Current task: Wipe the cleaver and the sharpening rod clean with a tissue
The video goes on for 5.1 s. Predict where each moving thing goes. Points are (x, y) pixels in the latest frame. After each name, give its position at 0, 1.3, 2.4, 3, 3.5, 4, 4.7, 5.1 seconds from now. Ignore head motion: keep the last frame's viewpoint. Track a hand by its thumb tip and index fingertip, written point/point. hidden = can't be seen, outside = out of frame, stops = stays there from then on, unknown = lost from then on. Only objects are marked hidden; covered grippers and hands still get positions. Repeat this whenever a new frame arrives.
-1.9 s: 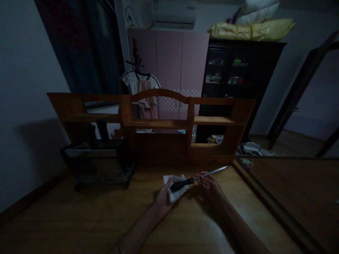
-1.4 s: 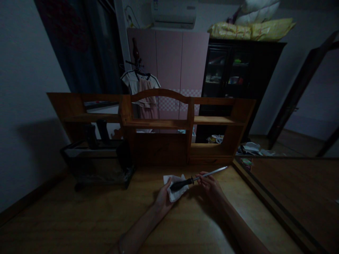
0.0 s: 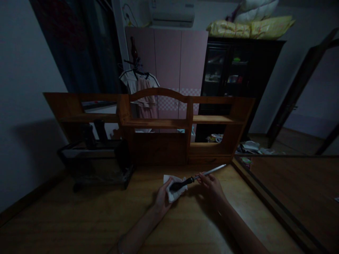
white tissue: (175, 188) (179, 193) (180, 193) (181, 193) (180, 192) stops
left hand: (173, 179)/(177, 180) (178, 182)/(184, 182) (178, 182)/(185, 183) (179, 183)/(186, 183) (179, 183)/(184, 184) (177, 181)/(184, 183) stops
right hand: (202, 175)/(201, 175) (201, 176)/(199, 173) (201, 175)/(202, 173) (201, 175)/(202, 174) (201, 174)/(202, 174) (204, 172)/(205, 173) (210, 172)/(212, 171) (208, 175)/(211, 171)

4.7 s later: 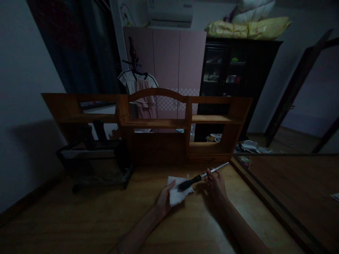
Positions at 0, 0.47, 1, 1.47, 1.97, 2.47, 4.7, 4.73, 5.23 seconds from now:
sharpening rod with black handle: (203, 176) (202, 176) (202, 173) (202, 174) (202, 174) (202, 175) (194, 179) stops
right hand: (209, 171)/(212, 170) (207, 174)/(210, 170) (207, 172)/(210, 168) (207, 172)/(209, 169) (207, 173)/(210, 170) (207, 172)/(210, 170) (200, 176)/(200, 171) stops

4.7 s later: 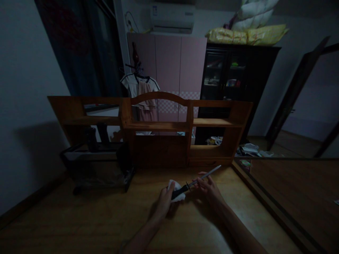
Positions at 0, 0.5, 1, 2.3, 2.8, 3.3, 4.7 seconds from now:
sharpening rod with black handle: (195, 182) (196, 183) (196, 182) hidden (200, 181) (209, 178) (201, 178)
left hand: (176, 181)/(177, 192) (177, 183)/(180, 196) (176, 183)/(179, 194) (180, 185)/(189, 183) (179, 184)/(186, 182) (177, 186)/(182, 184) (177, 185)/(183, 183)

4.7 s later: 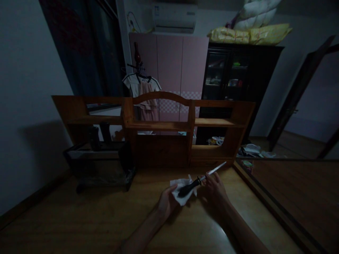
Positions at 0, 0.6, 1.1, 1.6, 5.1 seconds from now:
white tissue: (183, 191) (183, 191) (182, 190) (182, 193) (184, 178)

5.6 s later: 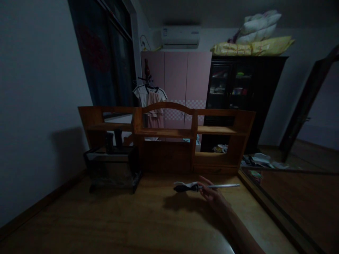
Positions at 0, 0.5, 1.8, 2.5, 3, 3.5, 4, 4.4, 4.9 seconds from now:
sharpening rod with black handle: (206, 187) hidden (203, 183) (198, 188) (201, 186) (202, 186) (205, 185) (205, 190) (207, 189)
white tissue: (185, 184) hidden (181, 193) (183, 192) (185, 191) (184, 190) (182, 189) (185, 193) (185, 193)

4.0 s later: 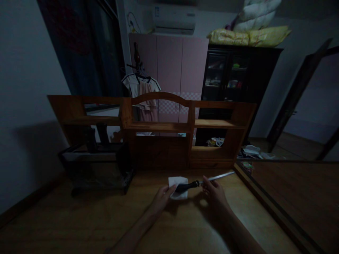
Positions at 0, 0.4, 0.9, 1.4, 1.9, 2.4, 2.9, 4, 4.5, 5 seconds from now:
white tissue: (179, 188) (182, 192) (182, 193) (181, 190) (179, 189) (179, 189) (179, 190) (177, 191) (177, 188) (170, 182)
left hand: (175, 185)/(178, 188) (180, 188)/(184, 191) (180, 190)/(184, 194) (178, 187)/(182, 191) (176, 185)/(180, 189) (176, 185)/(179, 188) (177, 186)/(182, 188) (174, 184)/(179, 187) (174, 183)/(177, 187) (167, 180)/(169, 181)
right hand: (205, 179)/(205, 183) (202, 180)/(207, 192) (207, 178)/(210, 193) (206, 178)/(208, 194) (208, 177)/(209, 192) (208, 178)/(208, 191) (206, 178)/(204, 187) (202, 181)/(200, 179) (205, 180)/(203, 180) (208, 179)/(205, 180)

